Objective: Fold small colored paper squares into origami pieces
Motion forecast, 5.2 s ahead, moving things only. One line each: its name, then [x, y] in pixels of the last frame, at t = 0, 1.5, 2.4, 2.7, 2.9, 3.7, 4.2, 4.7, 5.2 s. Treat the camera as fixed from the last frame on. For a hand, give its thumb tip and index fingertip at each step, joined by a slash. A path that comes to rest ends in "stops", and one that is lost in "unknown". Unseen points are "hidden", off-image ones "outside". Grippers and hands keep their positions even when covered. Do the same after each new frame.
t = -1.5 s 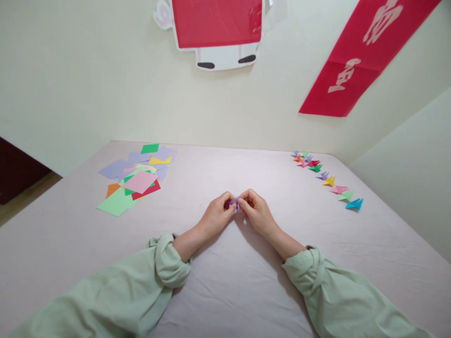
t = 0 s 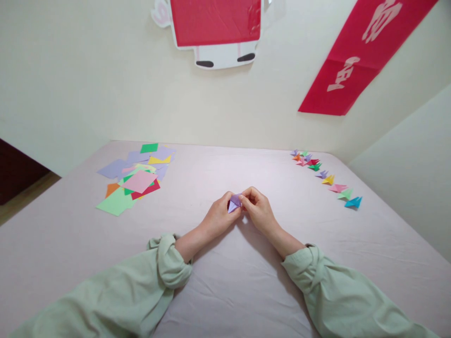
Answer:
left hand: [241, 208]/[239, 206] [234, 198]/[232, 199] [234, 200]/[231, 203] [234, 200]/[232, 202] [233, 200]/[232, 203] [237, 202]/[236, 205] [234, 197]/[233, 201] stops

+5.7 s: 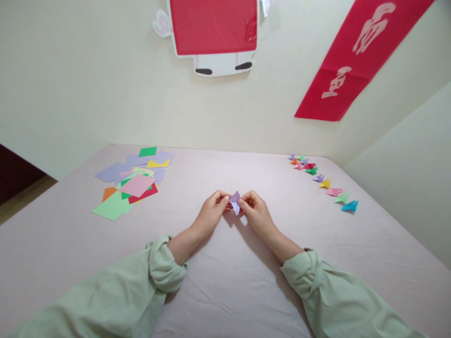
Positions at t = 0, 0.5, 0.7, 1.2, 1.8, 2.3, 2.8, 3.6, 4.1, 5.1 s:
folded purple origami paper: [235, 202] [235, 205] [236, 204] [237, 205] [237, 205] [235, 208] [236, 211] [236, 206] [236, 203] [242, 204]
left hand: [232, 196]/[233, 200] [234, 201]/[234, 205] [235, 202]/[234, 206] [237, 202]/[236, 206] [235, 204]/[235, 206] [234, 205]/[232, 205] [234, 209]/[234, 208] [240, 206]/[234, 209] [242, 205]/[233, 213] [246, 213]/[240, 220]
right hand: [238, 200]/[242, 203] [236, 203]/[241, 208] [236, 203]/[242, 207] [237, 203]/[242, 207] [236, 201]/[239, 207] [237, 202]/[237, 208] [238, 200]/[239, 207] [239, 200]/[242, 205] [236, 201]/[239, 206] [245, 193]/[245, 208]

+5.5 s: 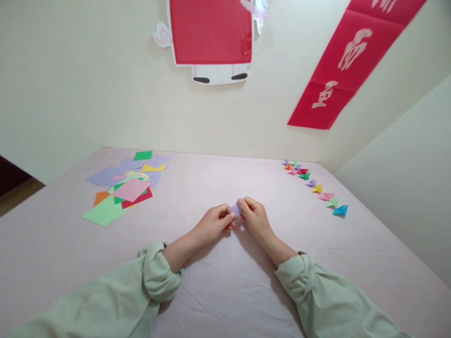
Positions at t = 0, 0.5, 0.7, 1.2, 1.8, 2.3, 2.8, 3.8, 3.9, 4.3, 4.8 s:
folded purple origami paper: [236, 209] [226, 204] [226, 207] [232, 208] [232, 203] [231, 205] [231, 207] [231, 206] [230, 208] [230, 206] [225, 205]
left hand: [239, 215]/[232, 222] [225, 210]/[223, 207] [222, 211]/[223, 209] [227, 210]/[230, 209] [228, 208]/[229, 206] [228, 210]/[231, 206] [227, 210]/[232, 208] [227, 210]/[230, 204] [226, 209]/[229, 203] stops
right hand: [238, 200]/[241, 213] [241, 197]/[237, 205] [233, 202]/[229, 210] [236, 203]/[236, 203] [232, 205]/[234, 209] [233, 204]/[234, 212] [235, 202]/[235, 209] [236, 208]/[234, 198] [236, 208]/[233, 203] [235, 212]/[231, 204] [232, 208]/[234, 208]

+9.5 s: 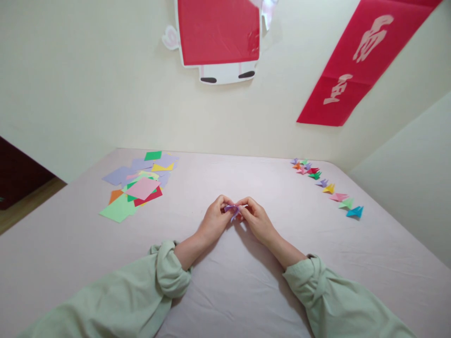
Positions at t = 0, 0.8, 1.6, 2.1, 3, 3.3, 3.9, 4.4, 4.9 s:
folded purple origami paper: [233, 211] [235, 212] [234, 210] [234, 211] [241, 206] [240, 208] [238, 210] stops
right hand: [238, 206]/[237, 209] [240, 209]/[239, 212] [239, 207]/[236, 210] [240, 208]/[237, 211] [246, 210]/[241, 199] [246, 212]/[238, 204] [243, 210]/[240, 204] [243, 209]/[242, 207] [245, 211]/[242, 209]

